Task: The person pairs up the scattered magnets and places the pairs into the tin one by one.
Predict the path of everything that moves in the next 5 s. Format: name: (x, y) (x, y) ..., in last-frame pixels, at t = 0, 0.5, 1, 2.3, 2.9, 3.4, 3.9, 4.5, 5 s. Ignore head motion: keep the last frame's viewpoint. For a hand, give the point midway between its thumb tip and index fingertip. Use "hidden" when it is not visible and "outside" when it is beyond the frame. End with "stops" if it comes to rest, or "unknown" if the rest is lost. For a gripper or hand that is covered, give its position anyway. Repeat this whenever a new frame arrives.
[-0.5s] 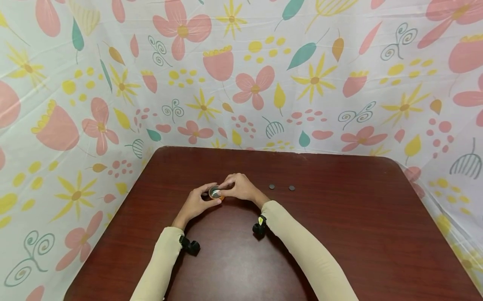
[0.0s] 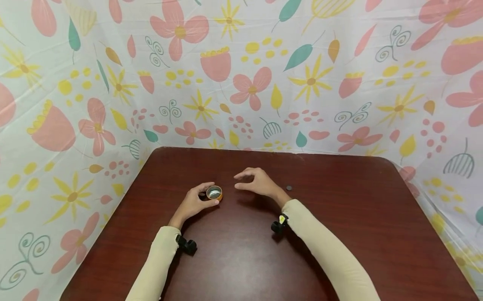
dark round magnet: (289, 187) (289, 187) (289, 187) (288, 188) (283, 188) (281, 188) (281, 188) (279, 188) (276, 188)
left hand: (224, 192) (230, 177) (260, 175) (276, 187) (280, 188) (284, 189) (280, 186) (245, 182) (226, 190)
right hand: (242, 183) (288, 181) (300, 184) (296, 189) (290, 189) (288, 189) (291, 189) (287, 185) (282, 189)

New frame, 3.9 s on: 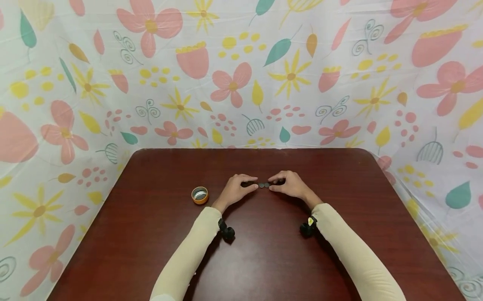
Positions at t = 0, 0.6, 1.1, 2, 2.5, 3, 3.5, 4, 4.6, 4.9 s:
dark round magnet: (261, 186) (261, 185) (260, 185) (260, 185) (260, 185) (262, 183) (262, 182) (248, 180) (215, 188) (205, 189)
dark round magnet: (266, 185) (265, 184) (262, 184) (262, 184) (261, 184) (263, 183) (263, 181) (249, 179) (215, 187) (207, 188)
left hand: (265, 182) (231, 181) (211, 191) stops
right hand: (276, 184) (272, 181) (268, 185) (268, 186) (268, 185) (270, 184) (270, 183) (256, 181) (222, 187) (214, 189)

